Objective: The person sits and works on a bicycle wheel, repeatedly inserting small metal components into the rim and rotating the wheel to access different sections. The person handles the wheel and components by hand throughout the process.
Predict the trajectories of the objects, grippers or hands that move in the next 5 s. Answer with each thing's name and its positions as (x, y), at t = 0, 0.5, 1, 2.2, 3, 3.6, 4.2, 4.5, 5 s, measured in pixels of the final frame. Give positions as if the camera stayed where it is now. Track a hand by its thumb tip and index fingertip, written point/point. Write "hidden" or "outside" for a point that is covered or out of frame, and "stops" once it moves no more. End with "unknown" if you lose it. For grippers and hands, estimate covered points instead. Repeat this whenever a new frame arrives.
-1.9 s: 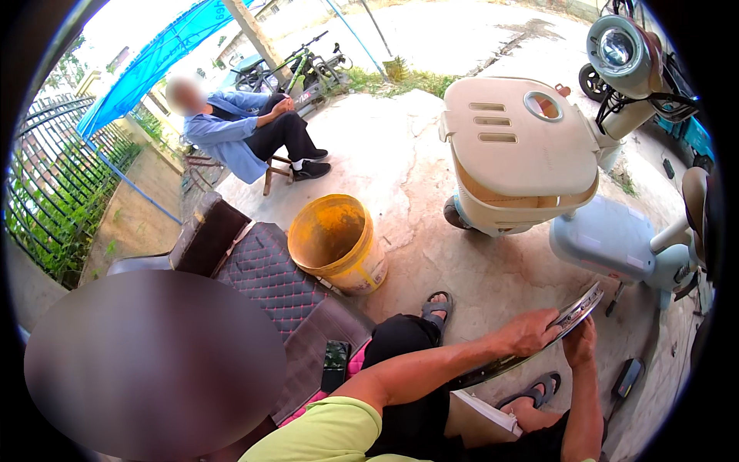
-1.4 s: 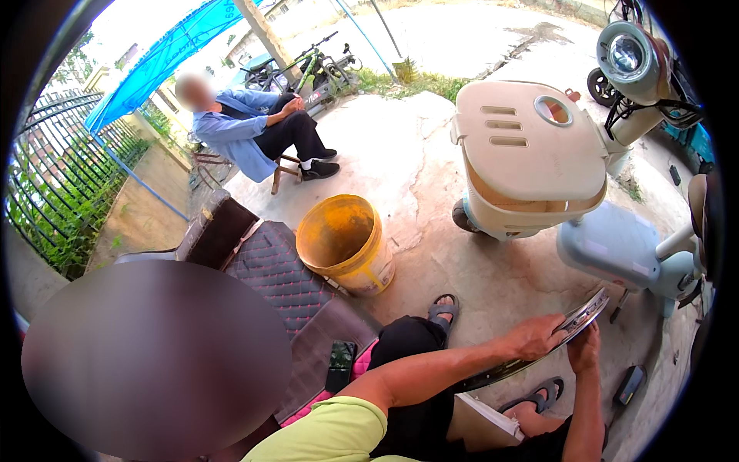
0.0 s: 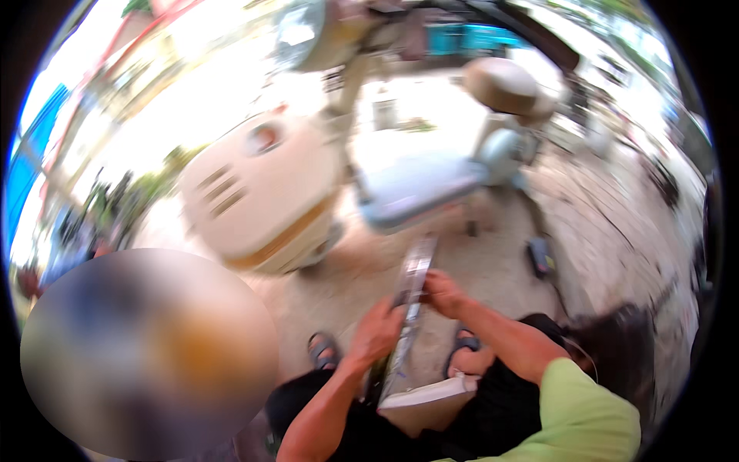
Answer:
left hand: (402, 311)/(398, 312) (386, 311)/(387, 312) (409, 304)/(402, 306) (230, 296)/(235, 271) (177, 330)/(143, 283) (171, 360)/(128, 308) (154, 367)/(109, 312) (153, 360)/(115, 306) (150, 360)/(103, 313)
right hand: (416, 279)/(408, 278) (404, 277)/(397, 280) (428, 271)/(418, 271) (427, 267)/(422, 273) (433, 269)/(426, 271) (429, 270)/(425, 275) stops

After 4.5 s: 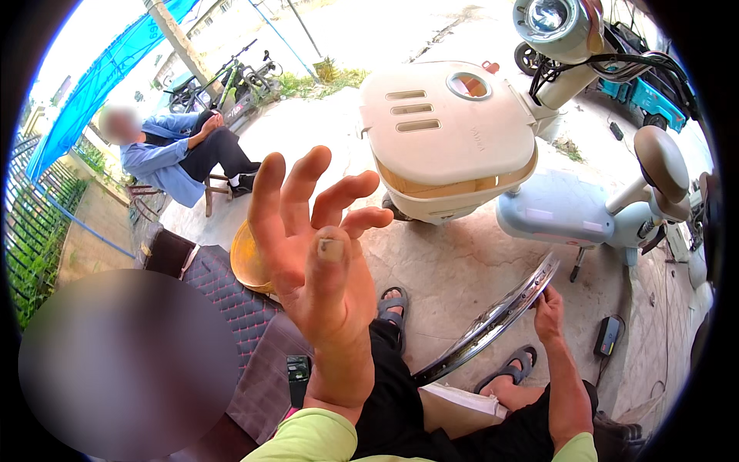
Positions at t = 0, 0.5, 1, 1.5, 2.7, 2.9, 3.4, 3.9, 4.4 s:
left hand: (312, 235)/(272, 153) (311, 233)/(248, 155) (265, 222)/(234, 157) (385, 232)/(382, 171) (519, 321)/(528, 282) (518, 320)/(527, 283) (519, 319)/(526, 281) (522, 314)/(522, 277) (522, 308)/(520, 274)
right hand: (536, 287)/(529, 288) (535, 286)/(528, 286) (520, 285)/(511, 284) (520, 290)/(515, 283) (538, 287)/(531, 281) (538, 287)/(530, 283) (537, 287)/(530, 282) (510, 320)/(512, 318) (521, 301)/(518, 293)

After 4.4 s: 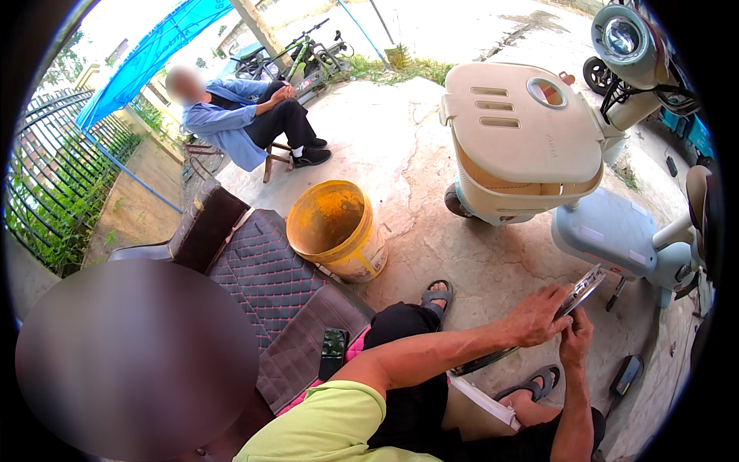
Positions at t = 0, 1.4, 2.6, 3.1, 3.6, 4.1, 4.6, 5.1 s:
right hand: (564, 315)/(562, 307) (573, 307)/(570, 306) (568, 310)/(564, 306) (568, 317)/(564, 312) (561, 326)/(562, 316) (568, 312)/(565, 308) (566, 315)/(565, 307) (586, 306)/(586, 304)

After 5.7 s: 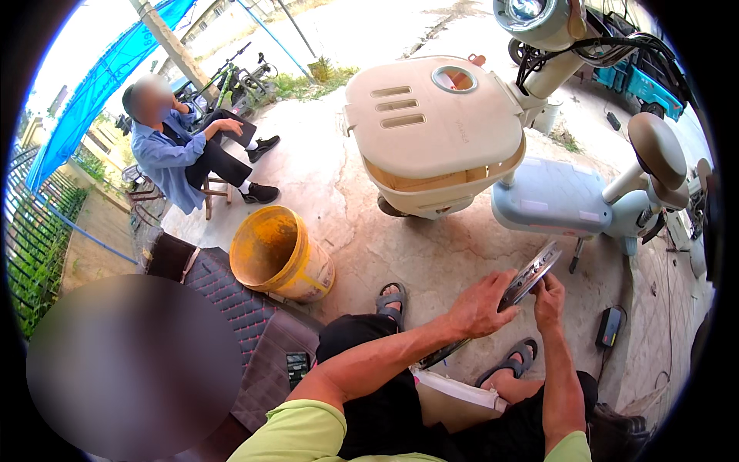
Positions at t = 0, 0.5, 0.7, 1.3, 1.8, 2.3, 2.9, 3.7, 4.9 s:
left hand: (513, 309)/(512, 272) (512, 310)/(512, 273) (512, 311)/(513, 273) (517, 306)/(515, 272) (499, 335)/(492, 302) (493, 342)/(483, 318) (455, 349)/(438, 312) (381, 247)/(316, 130) unknown

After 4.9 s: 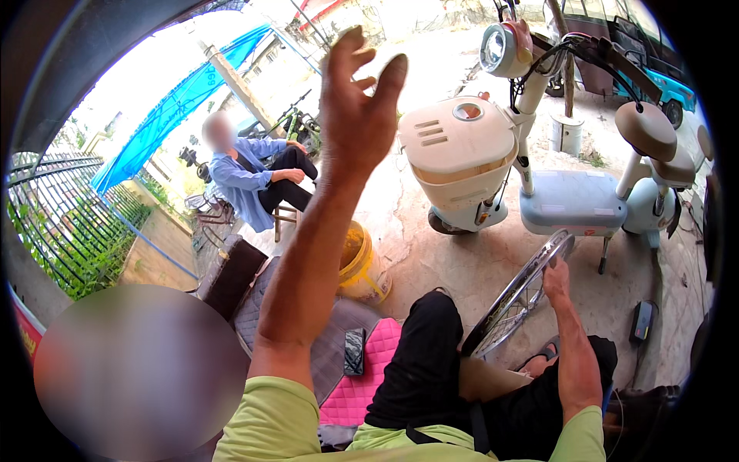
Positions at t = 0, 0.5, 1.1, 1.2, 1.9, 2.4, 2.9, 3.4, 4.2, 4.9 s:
silver spoked bicycle wheel: (518, 296) (520, 296) (518, 298) (519, 299) (525, 290) (527, 285) (521, 288) (524, 292) (523, 280) (526, 281)
left hand: (409, 66)/(364, 36) (439, 190)/(434, 177) (475, 259)/(476, 247) (479, 263)/(479, 251) (534, 261)/(531, 246) (541, 259)/(538, 241) (546, 261)/(543, 241) (549, 263)/(548, 243) (545, 262)/(539, 242) (543, 264)/(539, 244)
right hand: (544, 260)/(544, 258) (548, 254)/(546, 256) (548, 260)/(543, 260) (549, 259)/(544, 260) (536, 263)/(534, 256) (533, 263)/(534, 255) (545, 266)/(541, 261) (548, 263)/(545, 263) (543, 269)/(545, 267) (536, 274)/(536, 277)

